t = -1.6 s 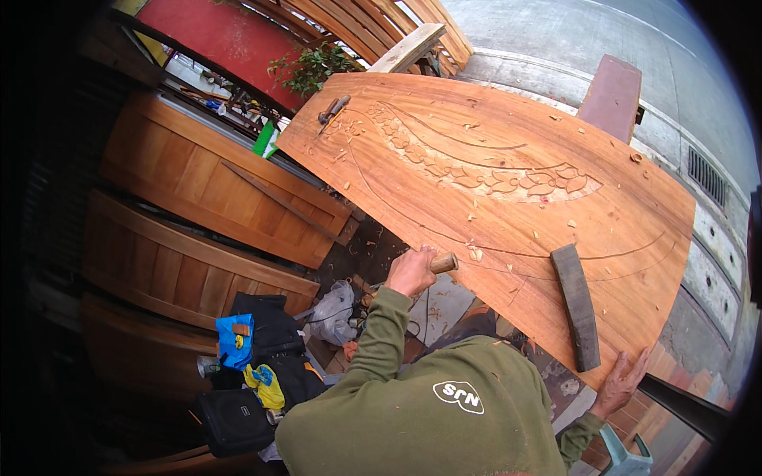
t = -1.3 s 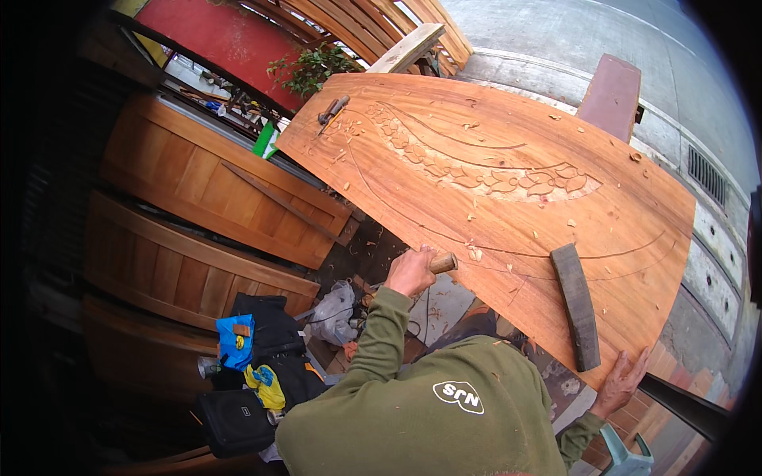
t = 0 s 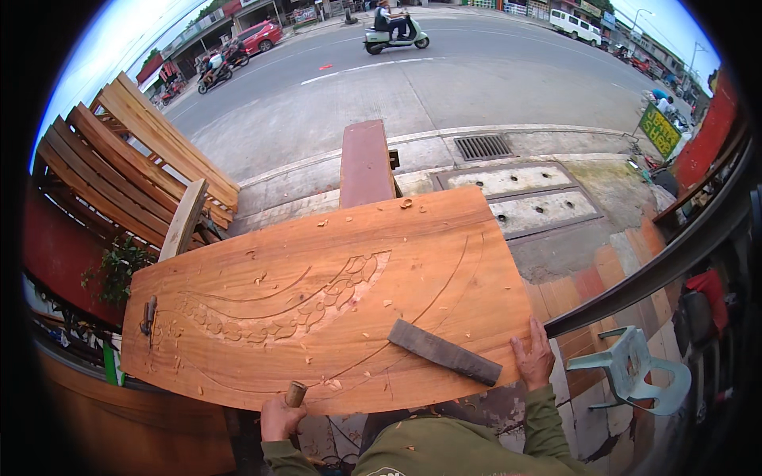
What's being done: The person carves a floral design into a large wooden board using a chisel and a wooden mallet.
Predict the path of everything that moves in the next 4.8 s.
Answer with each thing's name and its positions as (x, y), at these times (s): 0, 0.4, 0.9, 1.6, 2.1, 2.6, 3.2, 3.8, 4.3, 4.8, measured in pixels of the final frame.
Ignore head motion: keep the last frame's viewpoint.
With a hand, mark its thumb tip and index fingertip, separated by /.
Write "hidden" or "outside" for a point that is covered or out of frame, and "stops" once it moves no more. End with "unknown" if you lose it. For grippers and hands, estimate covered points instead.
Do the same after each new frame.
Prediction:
chisel with wooden handle: (294, 396) (291, 377) (289, 373) (300, 385) (299, 341) (304, 336) (340, 342) (348, 313) (378, 311) (334, 256)
dark wooden block mallet: (444, 352) (444, 352) (432, 348) (438, 369) (443, 363) (440, 334) (439, 331) (446, 329) (448, 327) (463, 308)
left hand: (304, 411)/(298, 410) (301, 391)/(286, 358) (301, 386)/(286, 352) (309, 399)/(294, 357) (309, 353)/(293, 319) (312, 350)/(294, 317) (352, 350)/(333, 316) (362, 324)/(337, 291) (395, 320)/(382, 299) (329, 226)/(343, 229)
right hand: (515, 341)/(535, 317) (520, 340)/(539, 320) (441, 372)/(470, 344) (434, 405)/(466, 383) (443, 404)/(471, 376) (445, 365)/(470, 331) (457, 358)/(474, 322) (464, 355)/(478, 321) (454, 361)/(475, 337) (449, 336)/(464, 329)

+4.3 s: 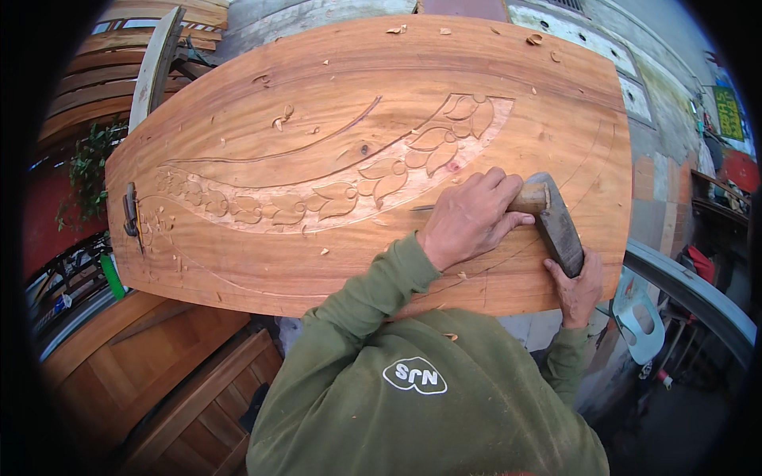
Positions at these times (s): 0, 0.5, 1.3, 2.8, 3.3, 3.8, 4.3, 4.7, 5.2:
chisel with wooden handle: (506, 201) (451, 98) (476, 70) (479, 70) (478, 70) (477, 69) (423, 63) (495, 143) (501, 168)
dark wooden block mallet: (557, 225) (600, 236) (624, 194) (549, 57) (586, 91) (552, 53) (590, 115) (592, 177) (617, 230)
left hand: (530, 225)/(514, 186) (457, 47)/(464, 53) (489, 7)/(495, 20) (514, 34)/(506, 32) (512, 41)/(498, 42) (508, 39)/(499, 39) (442, 31)/(438, 26) (480, 161)/(500, 133) (548, 208)/(558, 181)
right hand: (549, 265)/(580, 248) (573, 254)/(580, 242) (579, 210)/(589, 197) (567, 62)/(567, 18) (568, 57)/(574, 17) (557, 81)/(552, 33) (571, 136)/(597, 104) (562, 203)/(588, 176) (583, 242)/(603, 228)

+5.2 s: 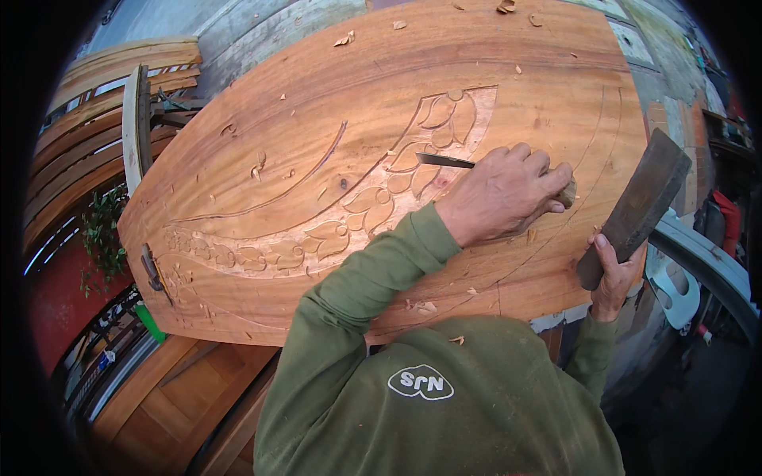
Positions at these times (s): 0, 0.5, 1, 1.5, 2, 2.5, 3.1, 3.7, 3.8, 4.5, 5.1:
chisel with wooden handle: (494, 174) (509, 161) (504, 153) (503, 112) (424, 67) (436, 63) (435, 67) (432, 64) (432, 63) (420, 65) (399, 68)
dark wooden block mallet: (637, 208) (634, 216) (637, 212) (625, 203) (635, 183) (631, 53) (539, 8) (504, 8) (561, 31) (540, 26) (512, 15)
left hand: (553, 210)/(560, 178) (553, 202)/(568, 176) (559, 186)/(558, 156) (537, 130)/(501, 73) outside (471, 2)/(470, 10) (469, 16)/(466, 7) (465, 19)/(459, 8) (467, 20)/(463, 11) (450, 23)/(437, 25) (419, 21)/(408, 25)
right hand: (598, 236)/(620, 215) (593, 251)/(616, 227) (588, 249)/(618, 222) (581, 243)/(611, 214) (590, 228)/(617, 198) (605, 58)/(614, 41) (547, 43)/outside (519, 35)/outside (524, 9)/outside (506, 18)/outside (467, 4)/outside

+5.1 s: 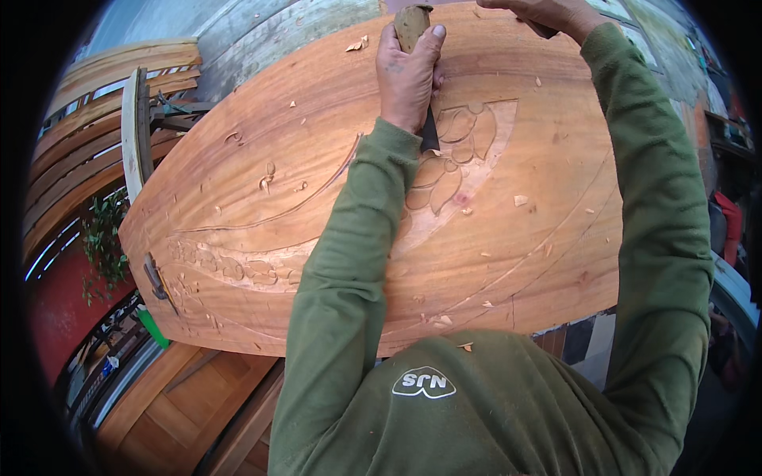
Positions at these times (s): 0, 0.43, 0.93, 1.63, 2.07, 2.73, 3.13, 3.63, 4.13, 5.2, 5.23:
chisel with wooden handle: (420, 77) (402, 85) (441, 75) (440, 77) (439, 148) (380, 220) (488, 233) (468, 221) (448, 224) (435, 212) (435, 212)
dark wooden block mallet: (538, 27) (513, 10) (581, 38) (507, 14) (598, 101) (647, 242) (614, 316) (551, 349) (438, 303) (415, 295) (417, 295)
left hand: (443, 29)/(430, 32) (391, 23)/(413, 22) (455, 10)/(454, 15) (450, 25)/(457, 29) (442, 164)/(439, 116) (419, 218)/(408, 182) (513, 260)/(530, 254) (483, 259)/(494, 253) (458, 267)/(459, 254) (435, 249)/(443, 243) (439, 247)/(444, 243)
right hand: (493, 13)/outside (508, 25)/outside outside (529, 52)/outside (579, 162)/(601, 113) (586, 289)/(612, 253) (547, 342)/(572, 323) (491, 357)/(526, 348) (477, 301)/(499, 306) (479, 287)/(481, 287) (480, 290)/(484, 292)

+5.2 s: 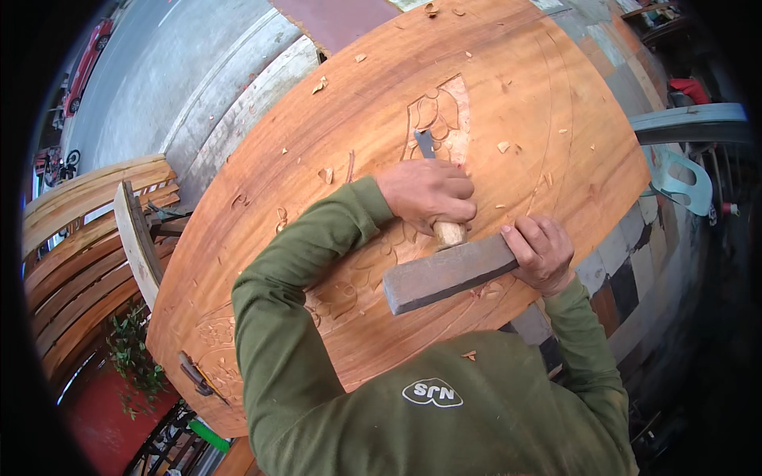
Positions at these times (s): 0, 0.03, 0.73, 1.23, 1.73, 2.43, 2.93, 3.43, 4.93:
chisel with wooden handle: (438, 190) (438, 190) (446, 201) (447, 198) (453, 210) (481, 160) (482, 152) (483, 152) (479, 144)
dark wooden block mallet: (455, 271) (457, 270) (473, 305) (473, 299) (504, 298) (647, 215) (558, 185) (596, 202) (558, 177)
left hand: (453, 225)/(457, 211) (456, 221)/(458, 210) (469, 236)/(465, 218) (464, 236)/(466, 219) (493, 216)/(487, 215) (524, 167)/(515, 153) (526, 153)/(516, 149) (518, 148)/(514, 147) (517, 141)/(517, 140)
right hand: (507, 240)/(507, 229) (510, 241)/(512, 231) (512, 256)/(532, 252) (518, 239)/(520, 235) (523, 278)/(548, 263) (590, 244)/(612, 216) (520, 237)/(561, 193) (535, 231)/(580, 195) (525, 226)/(566, 184)

